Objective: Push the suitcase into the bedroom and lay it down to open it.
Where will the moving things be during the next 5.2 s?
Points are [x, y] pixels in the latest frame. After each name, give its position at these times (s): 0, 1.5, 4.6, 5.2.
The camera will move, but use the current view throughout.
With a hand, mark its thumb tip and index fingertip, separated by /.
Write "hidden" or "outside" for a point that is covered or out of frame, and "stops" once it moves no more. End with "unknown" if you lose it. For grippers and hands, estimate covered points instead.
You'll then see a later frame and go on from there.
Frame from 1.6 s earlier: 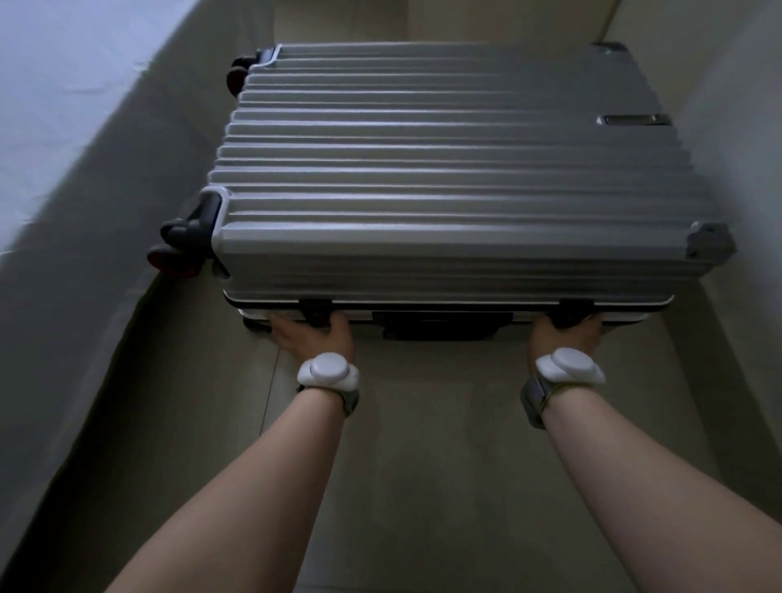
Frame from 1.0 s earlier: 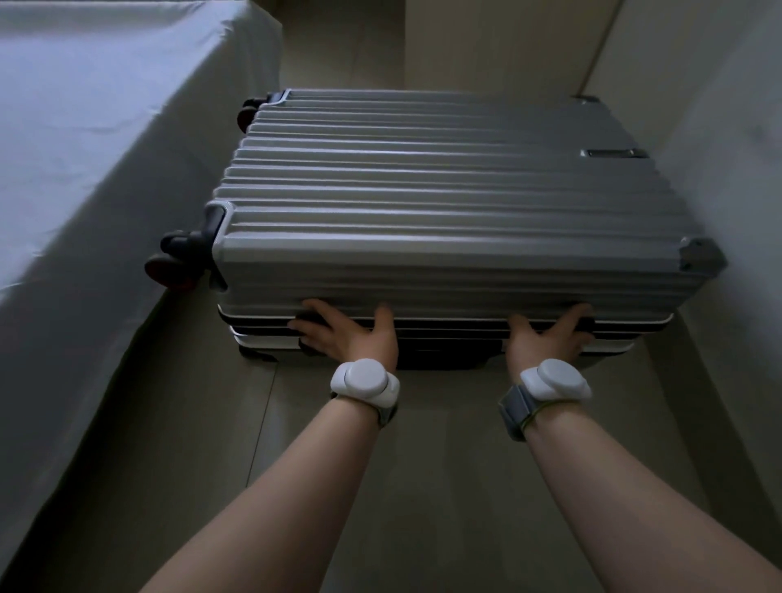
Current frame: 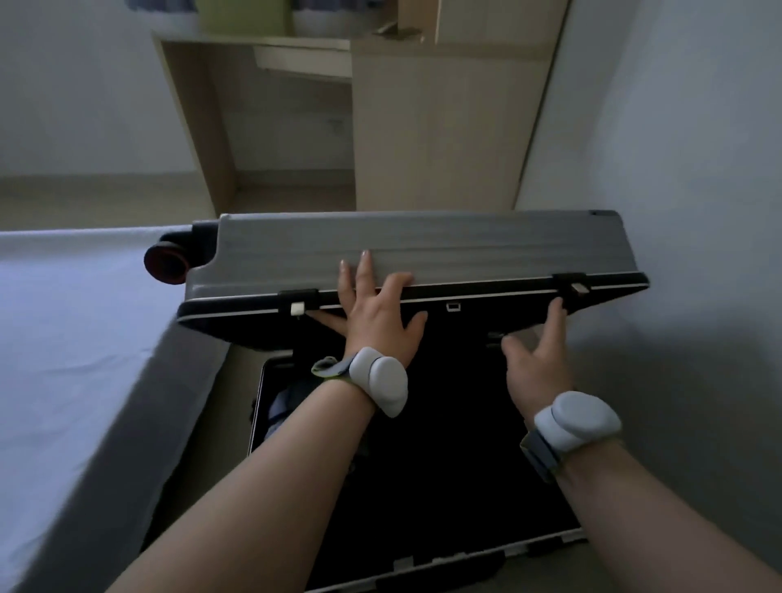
silver hard-shell suitcase: [422, 342] [402, 290] [393, 399] [406, 421]
left hand: [421, 314]/[409, 280] [434, 263]/[435, 218] [447, 396]/[445, 373] [498, 474]/[496, 438]
right hand: [508, 331]/[553, 295] [507, 275]/[506, 274] [505, 349]/[510, 352] [549, 509]/[571, 466]

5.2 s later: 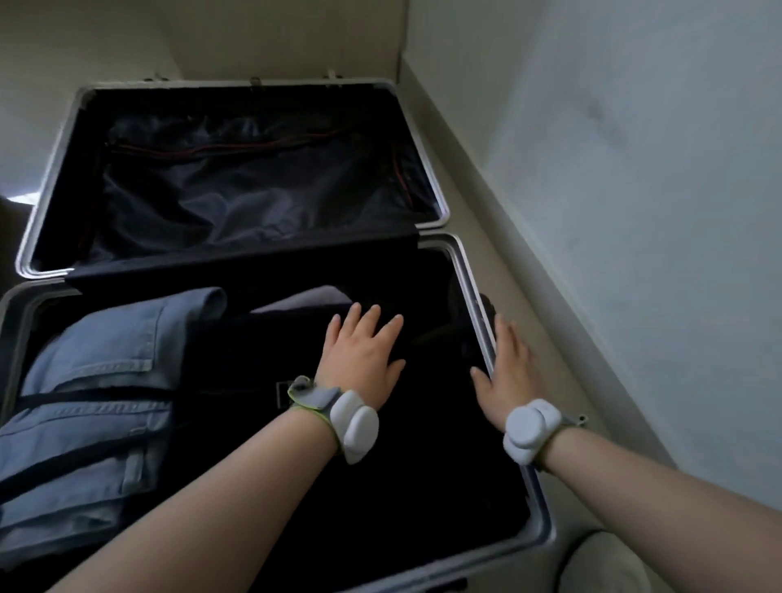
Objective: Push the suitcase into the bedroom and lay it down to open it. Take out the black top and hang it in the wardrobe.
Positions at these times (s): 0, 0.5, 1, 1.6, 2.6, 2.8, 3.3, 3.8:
black strap with buckle half: [159, 410] [159, 410] [159, 410] [159, 410] [201, 389] [165, 399] [52, 428] [41, 433]
black strap with buckle half: hidden [443, 358] [443, 358] [443, 358] [425, 358] [415, 328] hidden hidden
left hand: [405, 353]/[402, 304] [456, 478]/[454, 421] [428, 437]/[420, 383] [322, 372]/[310, 324] [348, 361]/[341, 360] [294, 349]/[270, 349] outside [205, 382]/[191, 343]
right hand: [472, 371]/[499, 316] [509, 392]/[506, 340] [518, 345]/[512, 297] [363, 363]/[359, 310] [352, 374]/[337, 349] [411, 330]/[405, 303] [221, 437]/[199, 384] [330, 367]/[325, 324]

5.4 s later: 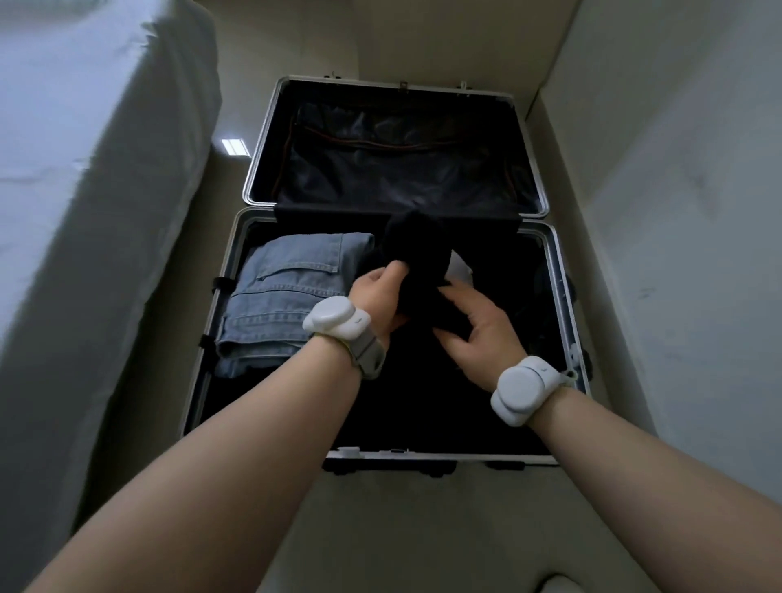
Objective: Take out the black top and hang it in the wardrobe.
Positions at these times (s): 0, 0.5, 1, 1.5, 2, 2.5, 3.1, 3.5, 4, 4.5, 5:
black top with floral bear print: [418, 293] outside hidden hidden hidden hidden hidden hidden hidden hidden hidden
right hand: [434, 327]/[423, 287] [310, 139]/outside unknown

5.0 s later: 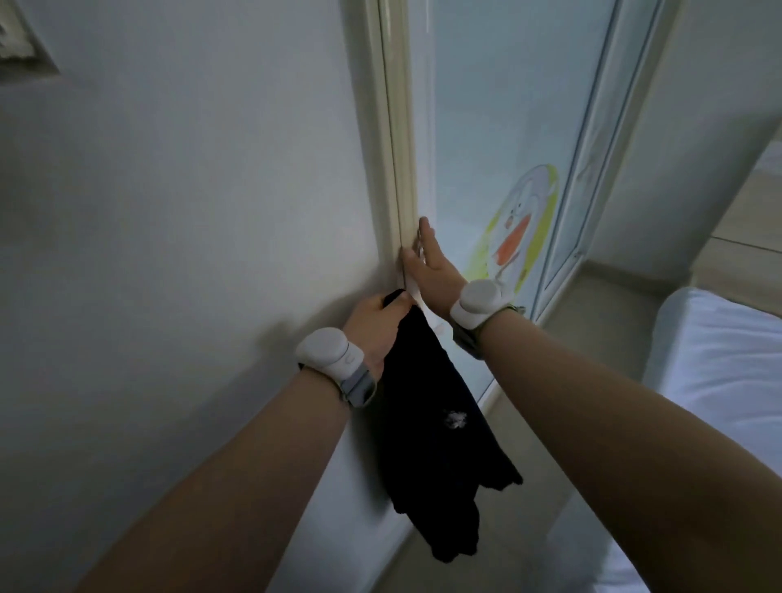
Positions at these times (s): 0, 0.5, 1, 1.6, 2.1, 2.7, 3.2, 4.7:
black top with floral bear print: [434, 428] [437, 404] [494, 324] [532, 232] [530, 202] [526, 180] [493, 183] [489, 77]
pale blue sliding wardrobe door with cartoon sticker: [501, 183] [523, 181] [556, 145] [590, 109] [610, 92] [608, 135] hidden hidden
left hand: [415, 291]/[421, 308] [441, 272]/[453, 282] [478, 213]/[491, 221] [510, 146]/[516, 149] [504, 130]/[516, 129] [466, 115]/[481, 108] [426, 124]/[419, 133] outside
right hand: [404, 251]/[421, 221] [446, 224]/[450, 205] [495, 187]/[496, 137] [541, 152]/[529, 132] [566, 127]/[564, 94] [485, 152]/[484, 147] [460, 69]/[467, 85] outside

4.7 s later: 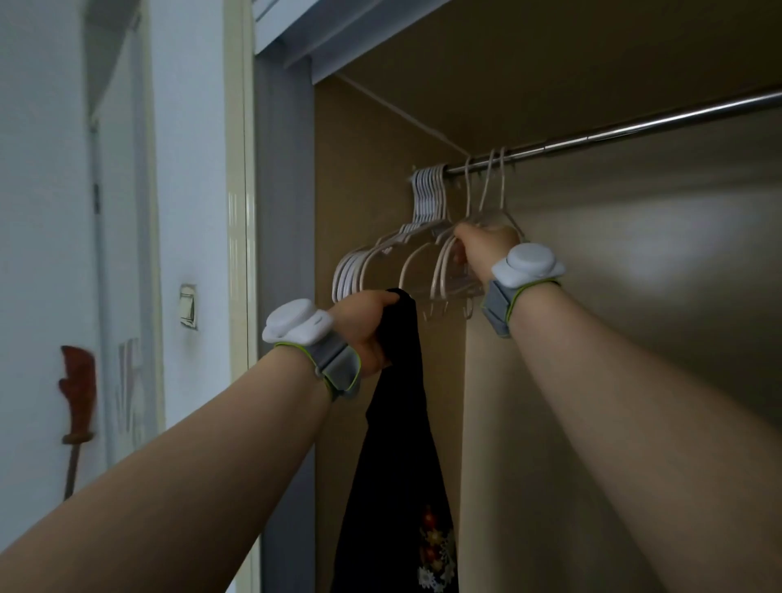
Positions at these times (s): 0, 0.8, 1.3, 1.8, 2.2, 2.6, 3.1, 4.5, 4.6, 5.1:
black top with floral bear print: [397, 477] outside outside outside outside outside outside outside outside outside
white clothes hanger: [489, 245] [576, 414] [523, 472] [565, 523] [660, 577] [604, 567] [577, 537] [551, 534] [554, 533] [528, 510]
left hand: [400, 303]/[410, 315] [495, 416]/[505, 431] [563, 463]/[558, 497] [566, 559]/[564, 571] [433, 500]/[433, 529] [448, 474]/[457, 478] [415, 460]/[415, 461] [498, 485]/[487, 460] [488, 483]/[469, 466] [483, 464]/[463, 452]
right hand: [458, 231]/[457, 253] [550, 449]/[537, 465] [635, 591]/outside [564, 491]/[550, 489] [642, 517]/[636, 512] [596, 510]/[591, 506] [562, 476]/[560, 474] [532, 496]/[541, 528] [537, 492]/[545, 514] outside

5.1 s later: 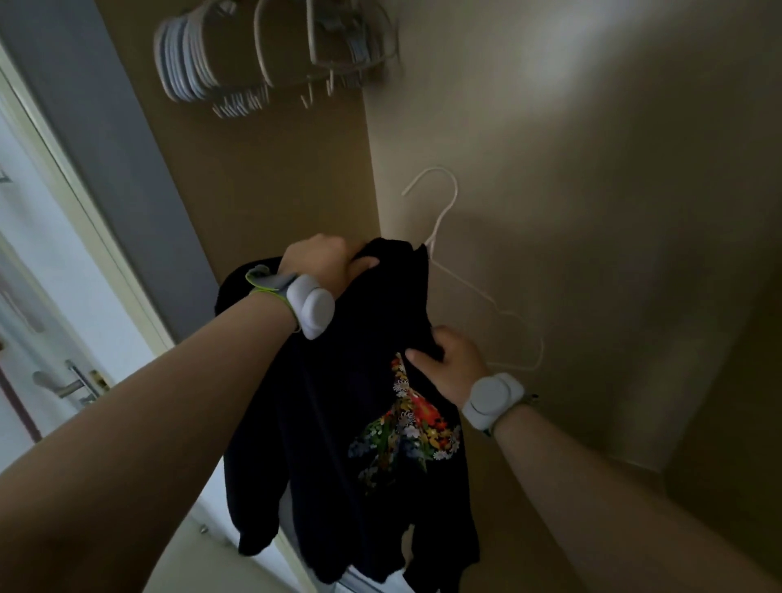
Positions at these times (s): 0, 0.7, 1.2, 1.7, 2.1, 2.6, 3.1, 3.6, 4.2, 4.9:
black top with floral bear print: [354, 410] [379, 409] [424, 402] [463, 405] [483, 397] [534, 344] [754, 205] outside outside [627, 334]
white clothes hanger: [422, 281] [376, 283] [394, 276] [481, 247] [483, 225] [561, 125] outside outside outside hidden
left hand: [376, 250]/[360, 248] [323, 273]/[306, 283] [345, 281]/[347, 281] [384, 278]/[376, 257] [417, 231]/[419, 229] [492, 141]/[496, 131] outside outside outside [370, 313]/[366, 289]
right hand: [406, 348]/[411, 346] [524, 338]/[517, 330] [487, 284]/[517, 295] [501, 251]/[527, 257] [582, 261]/[594, 275] [770, 152]/[749, 156] outside unknown

